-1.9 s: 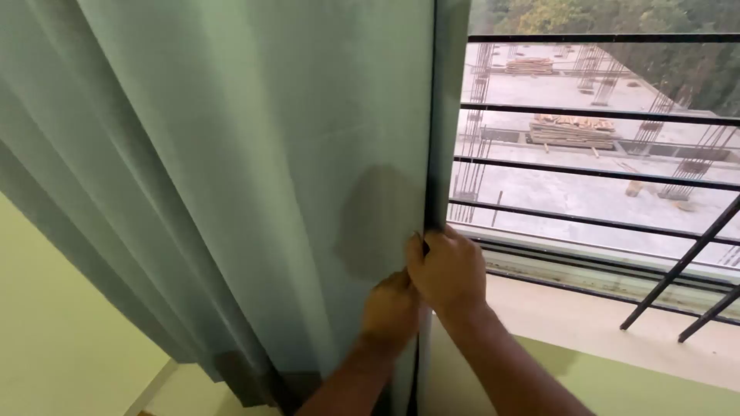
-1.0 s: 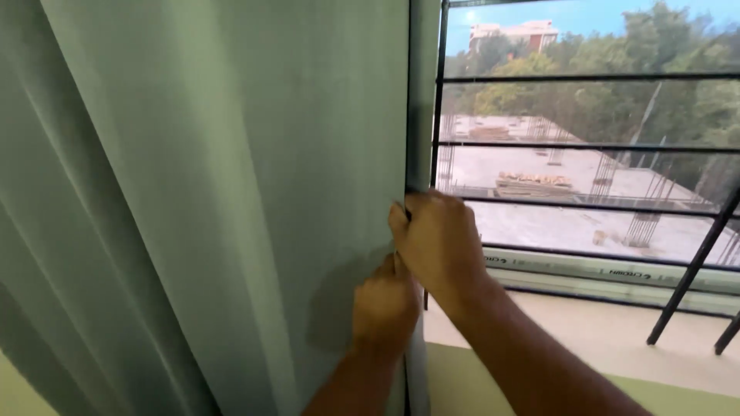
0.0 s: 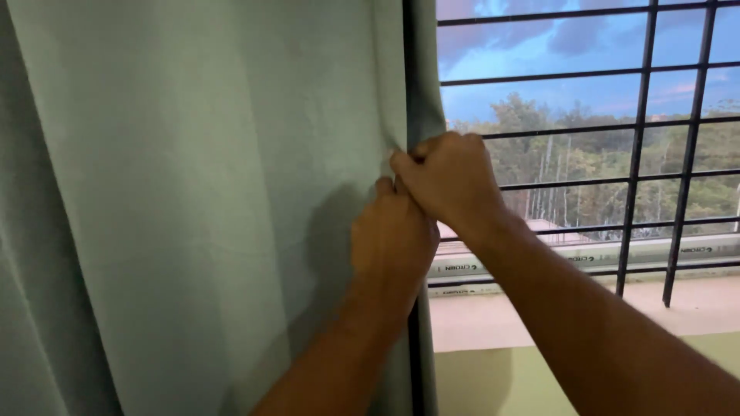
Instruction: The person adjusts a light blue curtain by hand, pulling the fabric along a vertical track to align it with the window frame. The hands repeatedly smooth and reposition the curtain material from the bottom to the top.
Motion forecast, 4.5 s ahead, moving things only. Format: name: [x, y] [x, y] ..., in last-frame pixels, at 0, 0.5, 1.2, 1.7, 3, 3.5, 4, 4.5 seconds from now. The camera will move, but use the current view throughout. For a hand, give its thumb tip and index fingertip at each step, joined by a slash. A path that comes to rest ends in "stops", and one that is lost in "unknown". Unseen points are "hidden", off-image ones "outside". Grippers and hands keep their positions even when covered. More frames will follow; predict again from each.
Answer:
light blue-grey curtain panel: [243, 208] [243, 199] [243, 191] [244, 197] [247, 192] [253, 191] [253, 192] [248, 187]
left hand: [416, 203]/[401, 187] [407, 242]/[406, 241] [429, 296]/[422, 288] [412, 259]/[410, 257] [423, 289]/[419, 295] [432, 308]/[421, 303] [435, 315]/[425, 315] [445, 327]/[426, 311]
right hand: [393, 155]/[415, 169] [368, 179]/[402, 197] [392, 178]/[413, 191] [389, 181]/[409, 196] [393, 190]/[417, 209] [396, 245]/[419, 267] [390, 247]/[426, 265] [396, 276]/[416, 296]

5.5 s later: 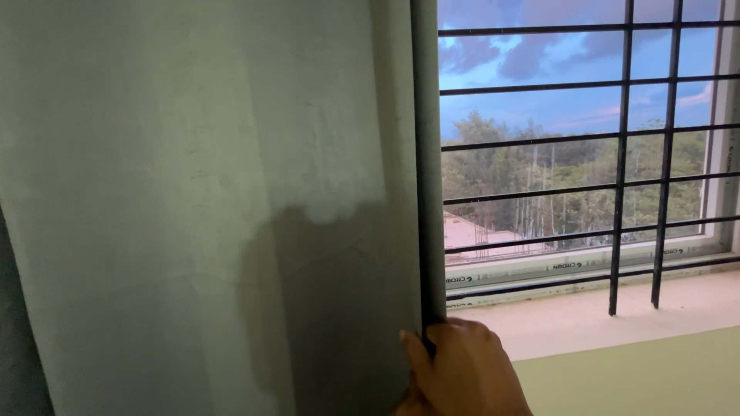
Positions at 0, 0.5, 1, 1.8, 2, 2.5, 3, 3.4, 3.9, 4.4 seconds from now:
light blue-grey curtain panel: [231, 208] [236, 218] [245, 253] [246, 321] [247, 335] [244, 334] [248, 330] [255, 332] [257, 326] [255, 324]
right hand: [406, 335]/[437, 358] [412, 308]/[427, 321] [413, 303]/[440, 316] [414, 360]/[442, 373] [412, 349]/[430, 360] [411, 396]/[425, 403] [401, 373]/[416, 386] [407, 367]/[423, 384] [404, 373]/[421, 391] [406, 378]/[421, 393]

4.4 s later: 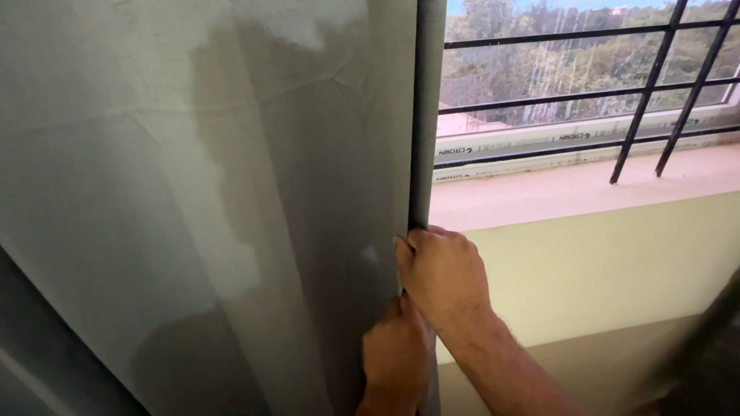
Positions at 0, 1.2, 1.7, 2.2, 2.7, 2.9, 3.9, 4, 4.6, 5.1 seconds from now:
light blue-grey curtain panel: [231, 191] [233, 219] [234, 226] [237, 234] [242, 242] [240, 245] [252, 264] [249, 268] [250, 272] [256, 279]
left hand: [425, 316]/[411, 305] [434, 355]/[425, 350] [438, 358]/[426, 357] [422, 360]/[407, 350] [423, 381]/[413, 373] [419, 365]/[401, 344] [408, 393]/[402, 380] [411, 402]/[408, 409] [405, 405]/[389, 389] [410, 396]/[389, 375]
right hand: [398, 241]/[413, 255] [398, 309]/[417, 330] [397, 303]/[407, 316] [405, 320]/[409, 318] [399, 335]/[409, 332] [398, 336]/[407, 334] [397, 363]/[406, 363] [398, 363]/[404, 362] [396, 364]/[404, 361] [386, 377]/[394, 387]

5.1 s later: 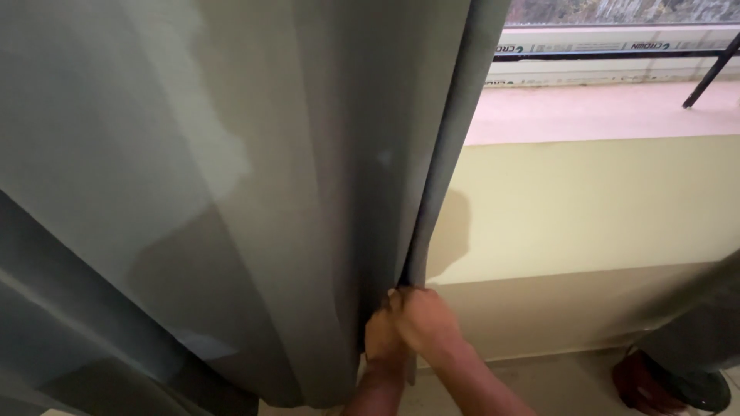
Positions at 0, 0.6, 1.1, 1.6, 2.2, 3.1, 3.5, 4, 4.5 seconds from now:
light blue-grey curtain panel: [254, 179] [253, 189] [255, 193] [255, 194] [256, 194] [262, 218] [270, 232] [284, 223] [297, 216]
left hand: [411, 311]/[391, 290] [406, 314]/[388, 294] [415, 326]/[398, 305] [406, 321]/[398, 303] [407, 326]/[395, 299] [400, 326]/[385, 298] [394, 334]/[385, 314] [406, 343]/[400, 325] [344, 314]/[325, 314]
right hand: [392, 292]/[398, 302] [387, 294]/[398, 310] [393, 284]/[400, 294] [390, 297]/[395, 304] [391, 294]/[399, 294] [384, 298]/[395, 294] [376, 316]/[392, 305] [399, 313]/[412, 309] [401, 314]/[411, 317]

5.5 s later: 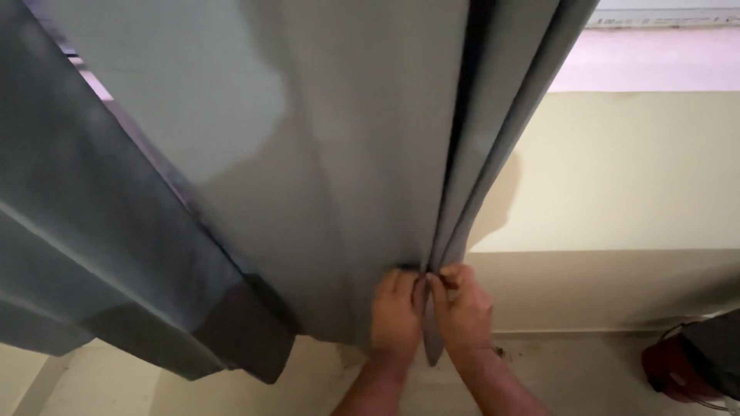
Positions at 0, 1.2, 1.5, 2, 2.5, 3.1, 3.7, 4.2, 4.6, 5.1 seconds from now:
light blue-grey curtain panel: [341, 150] [345, 152] [347, 146] [371, 122] [362, 85] [329, 79] [342, 96] [370, 105] [377, 83] [365, 77]
left hand: [421, 279]/[417, 279] [417, 285]/[417, 280] [398, 277]/[393, 268] [401, 271]/[395, 248] [395, 210]/[391, 200] [385, 190]/[364, 159] [388, 238]/[374, 211] [401, 283]/[383, 260] [405, 292]/[398, 281] [405, 272]/[382, 249]
right hand: [430, 277]/[445, 274] [441, 281]/[444, 285] [445, 270]/[460, 275] [394, 234]/[416, 208] [363, 182]/[381, 183] [359, 160]/[379, 178] [360, 205]/[380, 219] [367, 236]/[388, 262] [372, 215]/[387, 230] [375, 254]/[394, 269]

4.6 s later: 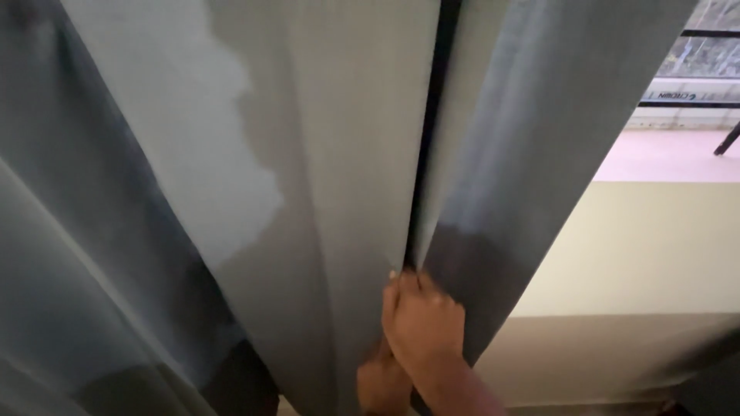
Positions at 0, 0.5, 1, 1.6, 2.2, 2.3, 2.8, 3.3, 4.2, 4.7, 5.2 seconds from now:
light blue-grey curtain panel: [387, 173] [377, 168] [384, 179] [382, 178] [394, 173] [392, 175] [396, 175] [400, 174] [405, 199] [410, 192] [388, 183]
left hand: [409, 347]/[402, 337] [411, 327]/[389, 307] [408, 332]/[396, 317] [423, 323]/[395, 292] [401, 301]/[368, 292] [384, 300]/[360, 286] [373, 292]/[348, 287] [394, 304]/[374, 298] [424, 326]/[397, 296] [409, 333]/[401, 316] [407, 338]/[405, 328]
right hand: [393, 277]/[403, 289] [389, 310]/[403, 323] [386, 301]/[413, 316] [398, 294]/[413, 312] [421, 287]/[431, 268] [428, 287]/[431, 270] [423, 295]/[424, 270] [399, 297]/[402, 282] [402, 293]/[412, 304] [401, 257]/[418, 277] [410, 227]/[425, 253]

